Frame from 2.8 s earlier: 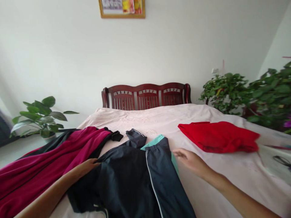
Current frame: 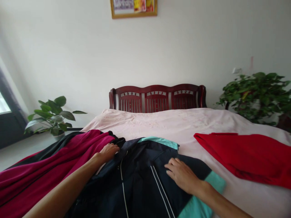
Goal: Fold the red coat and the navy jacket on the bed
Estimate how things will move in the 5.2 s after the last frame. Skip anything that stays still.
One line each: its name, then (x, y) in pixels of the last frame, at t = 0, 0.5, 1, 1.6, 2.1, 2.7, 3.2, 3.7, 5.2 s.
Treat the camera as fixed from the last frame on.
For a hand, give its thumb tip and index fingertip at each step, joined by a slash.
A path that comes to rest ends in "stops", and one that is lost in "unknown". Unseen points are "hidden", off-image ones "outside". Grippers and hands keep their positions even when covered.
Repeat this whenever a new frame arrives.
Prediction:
navy jacket with mint panels: (145, 179) (150, 176) (156, 172) (157, 172) (158, 177) (160, 182) (161, 184) (160, 189) (159, 178)
right hand: (168, 170)/(164, 168) (179, 148)/(177, 148) (188, 131)/(188, 132) (202, 153)/(202, 148) (213, 171)/(212, 163) (185, 192)/(182, 175) (213, 194)/(208, 184) unknown

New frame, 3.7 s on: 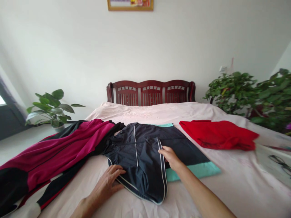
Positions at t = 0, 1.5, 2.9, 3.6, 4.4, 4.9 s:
navy jacket with mint panels: (150, 153) (150, 149) (160, 153) (155, 152) (152, 151) (144, 151)
left hand: (125, 184)/(127, 174) (122, 167)/(117, 173) (147, 156)/(159, 148) (140, 167)/(149, 160) (129, 139)/(128, 144) (113, 136)/(111, 134)

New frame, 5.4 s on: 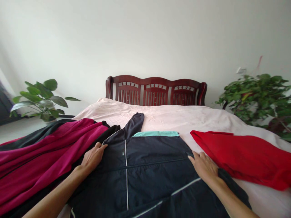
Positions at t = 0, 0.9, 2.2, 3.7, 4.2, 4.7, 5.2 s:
navy jacket with mint panels: (145, 170) (149, 170) (154, 187) (148, 176) (148, 176) (145, 176) (148, 169)
magenta and black jacket: (45, 156) (45, 156) (45, 156) (34, 157) (51, 148) (48, 145) (48, 145)
left hand: (104, 147)/(108, 144) (103, 169)/(105, 158) (108, 203)/(110, 194) (103, 140)/(109, 139) (97, 134)/(100, 133) unknown
right hand: (191, 155)/(194, 153) (198, 174)/(195, 164) outside unknown

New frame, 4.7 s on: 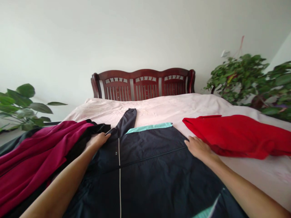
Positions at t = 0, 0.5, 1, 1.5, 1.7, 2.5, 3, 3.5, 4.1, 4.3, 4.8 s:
navy jacket with mint panels: (143, 170) (146, 163) (148, 169) (152, 176) (151, 177) (153, 180) (151, 178) (149, 173) (151, 178) (150, 179) (149, 174)
right hand: (186, 140)/(188, 139) (187, 134)/(191, 135) (168, 159)/(167, 147) (194, 161)/(197, 150) (164, 189)/(163, 166) outside outside/(199, 197) (223, 196)/(215, 176) outside outside outside/(224, 205)

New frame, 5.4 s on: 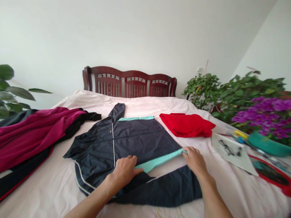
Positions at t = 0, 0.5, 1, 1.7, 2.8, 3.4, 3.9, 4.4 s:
navy jacket with mint panels: (130, 144) (128, 142) (127, 142) (126, 143) (124, 140) stops
left hand: (141, 167)/(134, 164) (134, 163)/(136, 164) (132, 154)/(131, 152) (117, 199)/(122, 180) (97, 160)/(98, 160) (92, 163)/(93, 163) (102, 152)/(106, 151) (97, 160)/(105, 158)
right hand: (184, 152)/(182, 151) (172, 134)/(171, 135) (167, 137)/(168, 134) (182, 179)/(179, 178) (163, 135)/(167, 126) (169, 141)/(174, 135) (171, 143)/(166, 138) (173, 145)/(167, 141)

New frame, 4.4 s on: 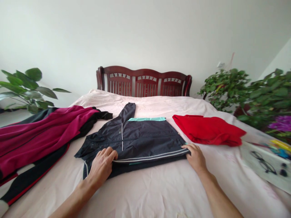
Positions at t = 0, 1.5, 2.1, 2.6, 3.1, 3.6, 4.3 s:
left hand: (108, 162)/(116, 161) (123, 165)/(122, 169) (120, 163)/(120, 167) (120, 163)/(120, 167) (108, 180)/(112, 171) (80, 182)/(96, 173) (132, 162)/(136, 150)
right hand: (190, 153)/(182, 147) (145, 147)/(143, 138) (171, 146)/(168, 139) (176, 144)/(174, 137) (187, 144)/(190, 144) (184, 155)/(184, 155) (146, 156)/(147, 145)

